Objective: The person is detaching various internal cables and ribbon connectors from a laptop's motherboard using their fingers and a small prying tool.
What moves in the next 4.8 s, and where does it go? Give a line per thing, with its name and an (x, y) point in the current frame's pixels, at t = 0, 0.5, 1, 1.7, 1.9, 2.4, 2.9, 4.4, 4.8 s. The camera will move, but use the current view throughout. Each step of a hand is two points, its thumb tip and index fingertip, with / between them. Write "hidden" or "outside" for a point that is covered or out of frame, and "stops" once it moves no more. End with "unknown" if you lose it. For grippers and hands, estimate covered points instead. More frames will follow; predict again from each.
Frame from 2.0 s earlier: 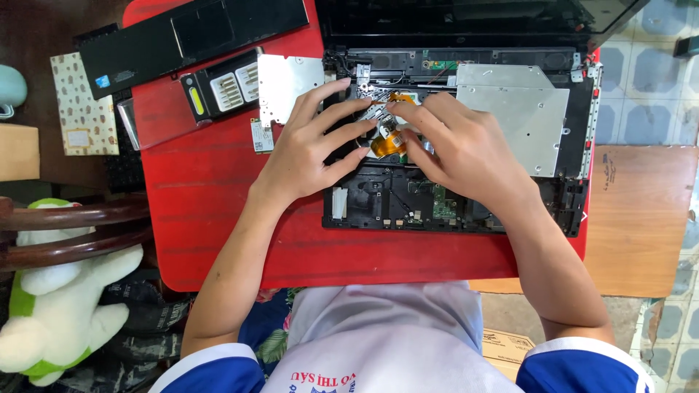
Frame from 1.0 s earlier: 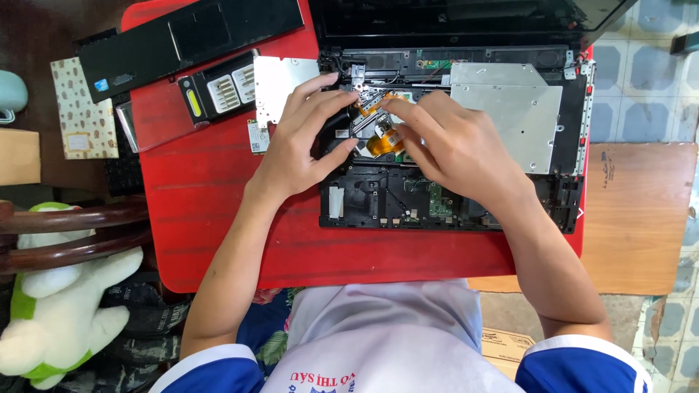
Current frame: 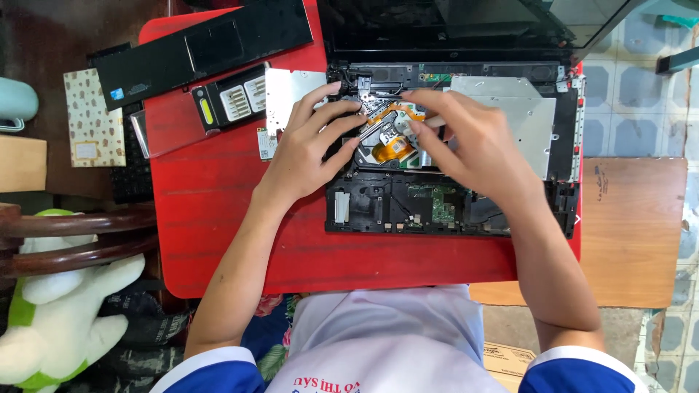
small silver screwdriver: (434, 122) (392, 97) (403, 99) (396, 111) (397, 109) (397, 110) (398, 107) hidden (398, 110)
right hand: (415, 124)/(406, 100) (376, 95)/(371, 72) (388, 98)/(385, 76) (388, 111)/(375, 87) (388, 108)/(375, 86) (387, 108)/(374, 86) (388, 106)/(376, 84) (391, 105)/(379, 92) (388, 110)/(375, 85)

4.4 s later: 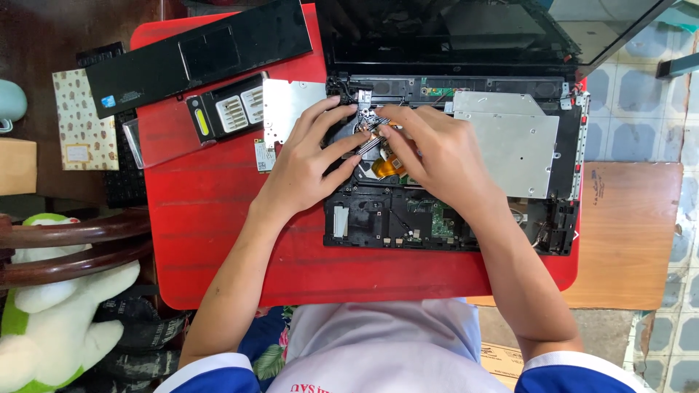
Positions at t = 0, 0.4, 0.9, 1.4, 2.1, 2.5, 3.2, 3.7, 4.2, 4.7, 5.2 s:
small silver screwdriver: hidden (398, 133) (398, 130) (418, 121) (410, 124) stops
right hand: (390, 128)/(378, 114) (387, 133)/(374, 108) (386, 129)/(374, 110) (402, 118)/(391, 91) (393, 122)/(387, 97) (394, 118)/(387, 102) (394, 124)/(385, 99) (394, 125)/(385, 100) (393, 124)/(385, 102) (392, 126)/(384, 101) (394, 122)/(388, 107)

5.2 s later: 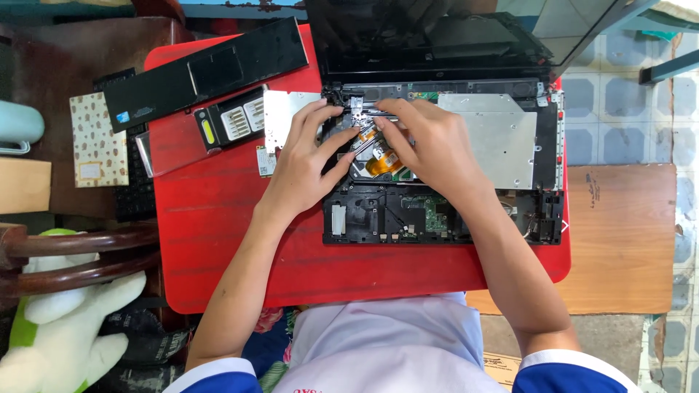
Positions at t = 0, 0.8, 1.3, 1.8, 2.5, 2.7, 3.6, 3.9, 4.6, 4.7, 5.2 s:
small silver screwdriver: (395, 124) (394, 126) (398, 126) (383, 138) hidden hidden hidden hidden (388, 131) (393, 123) (383, 121)
right hand: (383, 120)/(376, 106) (381, 124)/(372, 96) (382, 124)/(370, 104) (366, 137)/(359, 120) (369, 142)/(354, 119) (372, 138)/(359, 125) (369, 142)/(357, 121) (371, 140)/(352, 117) (377, 137)/(362, 115) (380, 125)/(368, 102) (374, 119)/(364, 108)

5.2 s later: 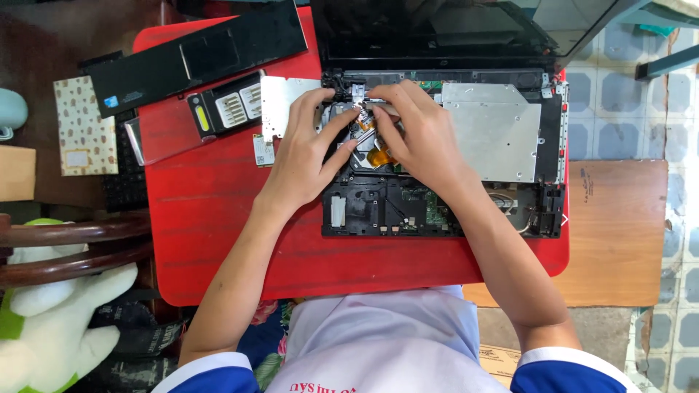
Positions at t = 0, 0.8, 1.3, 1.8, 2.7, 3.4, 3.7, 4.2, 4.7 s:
small silver screwdriver: (387, 109) (368, 86) (371, 85) (383, 84) stops
right hand: (377, 107)/(367, 95) (363, 87)/(346, 65) (366, 86)/(345, 63) (378, 86)/(363, 72) (376, 91)/(364, 78) (378, 87)/(368, 73) (376, 88)/(363, 75) stops

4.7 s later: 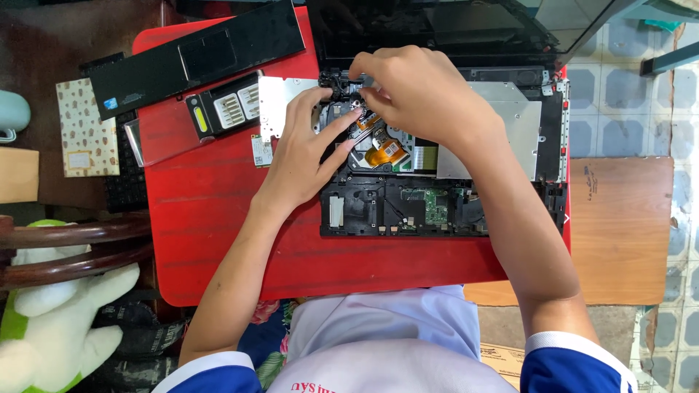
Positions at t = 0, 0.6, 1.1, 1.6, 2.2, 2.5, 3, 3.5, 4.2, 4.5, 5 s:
right hand: (369, 88)/(357, 75) (354, 85)/(360, 77) (373, 90)/(353, 72) (372, 90)/(355, 73) (373, 88)/(354, 74) (369, 95)/(354, 76) (370, 91)/(351, 74) (358, 86)/(365, 88) (374, 88)/(362, 79) (375, 94)/(353, 77) (374, 93)/(354, 77)

